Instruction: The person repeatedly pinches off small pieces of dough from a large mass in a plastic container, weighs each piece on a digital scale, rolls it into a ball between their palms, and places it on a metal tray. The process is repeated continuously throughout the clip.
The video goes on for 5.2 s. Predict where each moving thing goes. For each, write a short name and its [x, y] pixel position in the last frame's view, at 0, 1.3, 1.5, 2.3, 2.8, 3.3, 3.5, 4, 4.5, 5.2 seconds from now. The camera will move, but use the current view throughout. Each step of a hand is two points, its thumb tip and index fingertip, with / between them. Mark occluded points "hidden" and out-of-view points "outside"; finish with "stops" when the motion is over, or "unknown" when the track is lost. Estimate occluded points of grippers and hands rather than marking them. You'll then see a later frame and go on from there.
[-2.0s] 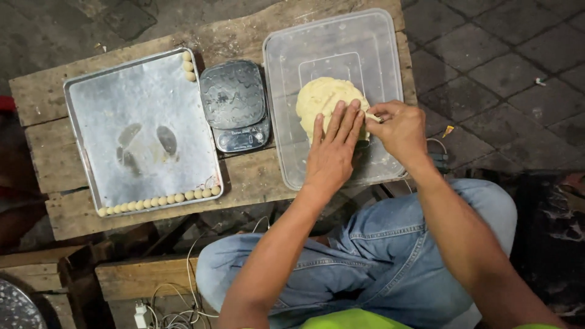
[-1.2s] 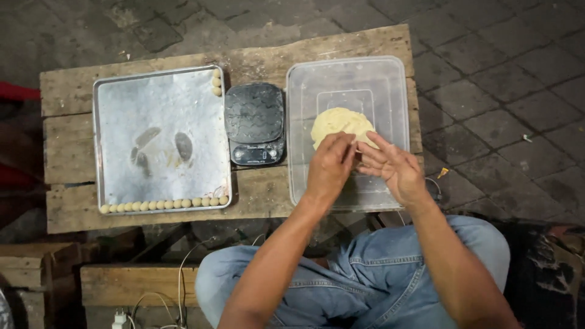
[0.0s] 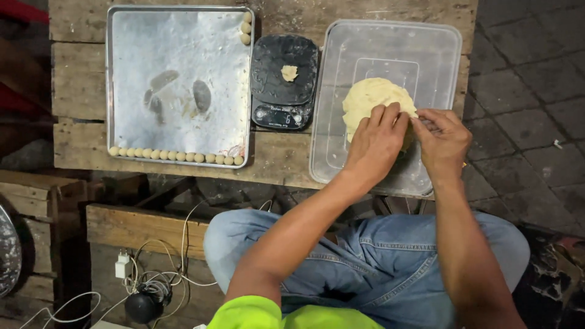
small yellow dough piece: [289, 73] [289, 73] [289, 73] [289, 73] [289, 73] [300, 69] [377, 96] [410, 115] [414, 121] [413, 114]
left hand: [400, 129]/[404, 119] [373, 94]/[374, 92] [299, 71]/[298, 68] [253, 54]/[247, 40] [266, 57]/[253, 47] [301, 71]/[297, 65] [373, 101]/[377, 88] [413, 126]/[413, 106] [406, 118]/[403, 116] [407, 114]/[406, 105]
right hand: [411, 119]/[418, 111] [434, 118]/[419, 111] [445, 114]/[425, 113] [443, 110]/[430, 109] [441, 111]/[429, 110] [424, 115]/[415, 112] [422, 115]/[414, 104] [415, 120]/[412, 112] [414, 125]/[420, 113] [414, 122]/[422, 113]

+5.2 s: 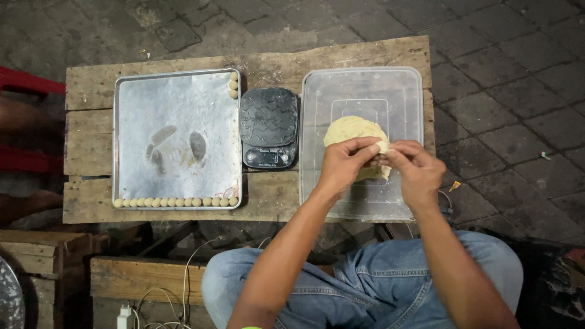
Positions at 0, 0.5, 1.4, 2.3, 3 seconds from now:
left hand: [378, 147]/[377, 139] [378, 152]/[380, 154] [379, 147]/[379, 157] [377, 153]/[375, 149] [385, 152]/[380, 140]
right hand: [386, 152]/[392, 144] [382, 160]/[389, 148] [380, 159]/[386, 148] [388, 163]/[387, 157] [385, 154]/[391, 149]

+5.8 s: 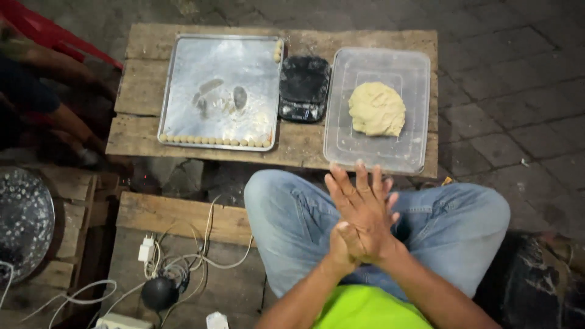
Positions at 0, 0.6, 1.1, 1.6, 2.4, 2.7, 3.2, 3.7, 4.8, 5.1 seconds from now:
left hand: [334, 218]/[330, 177] [355, 187]/[371, 189] [278, 75]/[279, 70] [275, 72]/[271, 61] [346, 97]/[343, 74] [383, 148]/[399, 113] [382, 144]/[402, 120] [390, 144]/[402, 119] [392, 118]/[392, 111] [380, 108]/[380, 104]
right hand: [356, 206]/[365, 178] [350, 209]/[351, 168] [434, 128]/[427, 122] [422, 125]/[417, 121] [400, 133]/[414, 119] [398, 136]/[409, 122] [400, 135]/[405, 127] [410, 136]/[415, 130] [409, 130]/[413, 127] [404, 131]/[408, 127]

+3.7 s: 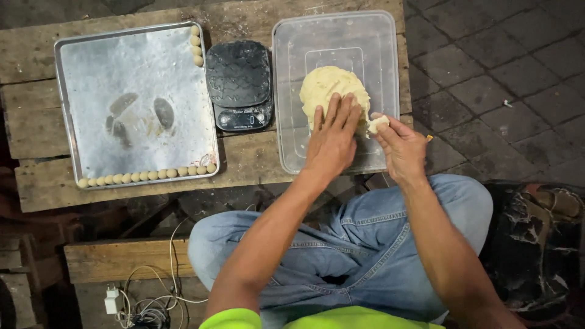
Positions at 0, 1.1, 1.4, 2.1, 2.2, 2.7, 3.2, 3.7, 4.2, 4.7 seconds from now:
small yellow dough piece: [378, 123] [367, 117] [366, 117] [365, 118] [368, 122] [360, 121] [295, 82] [236, 83] stops
left hand: [352, 142]/[361, 109] [349, 115]/[348, 106] [331, 104]/[330, 99] [356, 120]/[355, 117] [343, 112]/[342, 109] [333, 115]/[337, 97] [296, 88]/[295, 81] [288, 63]/[293, 72] [368, 117]/[364, 110] [254, 73]/[250, 60]
right hand: [375, 126]/[381, 116] [373, 119]/[377, 114] [367, 122]/[372, 115] [367, 122]/[372, 116] [368, 124]/[373, 117] [365, 122]/[372, 118] [368, 121]/[363, 111] [377, 116]/[367, 113] [387, 116]/[381, 117] [386, 107]/[375, 107]

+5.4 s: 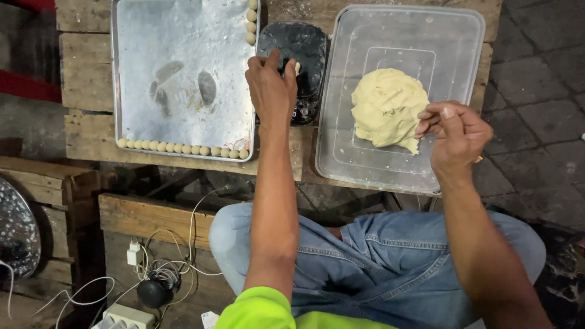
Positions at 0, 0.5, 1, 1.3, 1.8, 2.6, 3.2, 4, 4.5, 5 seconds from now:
left hand: [290, 63]/[276, 51] [293, 65]/[285, 55] [304, 62]/[301, 61] [303, 63]/[295, 51] [420, 116]/[425, 99] [282, 73]/[288, 73] [273, 57]/[274, 50] [281, 75]/[280, 59] [370, 90]/[372, 71] [417, 117]/[423, 99]
right hand: [444, 108]/[429, 109] [441, 108]/[427, 110] [442, 100]/[443, 95] [425, 110]/[434, 100] [434, 105]/[436, 102] [452, 95]/[442, 94] [462, 92]/[452, 91] [453, 97]/[450, 93] [429, 109]/[433, 104] [439, 97]/[440, 99]

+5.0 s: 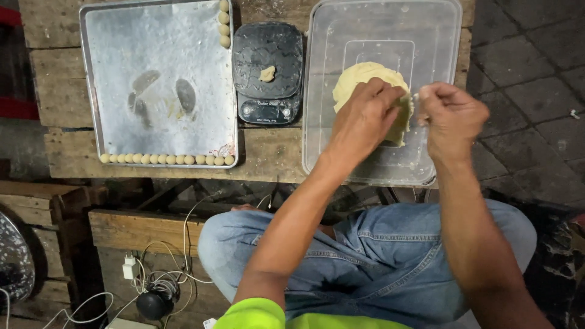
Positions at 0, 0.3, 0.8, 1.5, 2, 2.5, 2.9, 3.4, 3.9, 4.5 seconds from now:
small yellow dough piece: [267, 73] [267, 73] [266, 74] [263, 73] [261, 73] [260, 72] [348, 73] [380, 104] [385, 96] [378, 101]
left hand: [397, 111]/[401, 92] [405, 104]/[407, 91] [279, 66]/[278, 64] [255, 71]/[255, 66] [244, 64]/[241, 51] [266, 76]/[252, 60] [347, 81]/[346, 65] [377, 101]/[378, 93] [385, 98]/[380, 80] [384, 100]/[390, 102]
right hand: [419, 88]/[420, 90] [414, 95]/[412, 89] [429, 89]/[419, 85] [436, 86]/[428, 83] [441, 85]/[431, 83] [433, 88]/[426, 84] [385, 100]/[394, 77] [388, 102]/[390, 90] [398, 97]/[391, 94] [380, 104]/[380, 88]

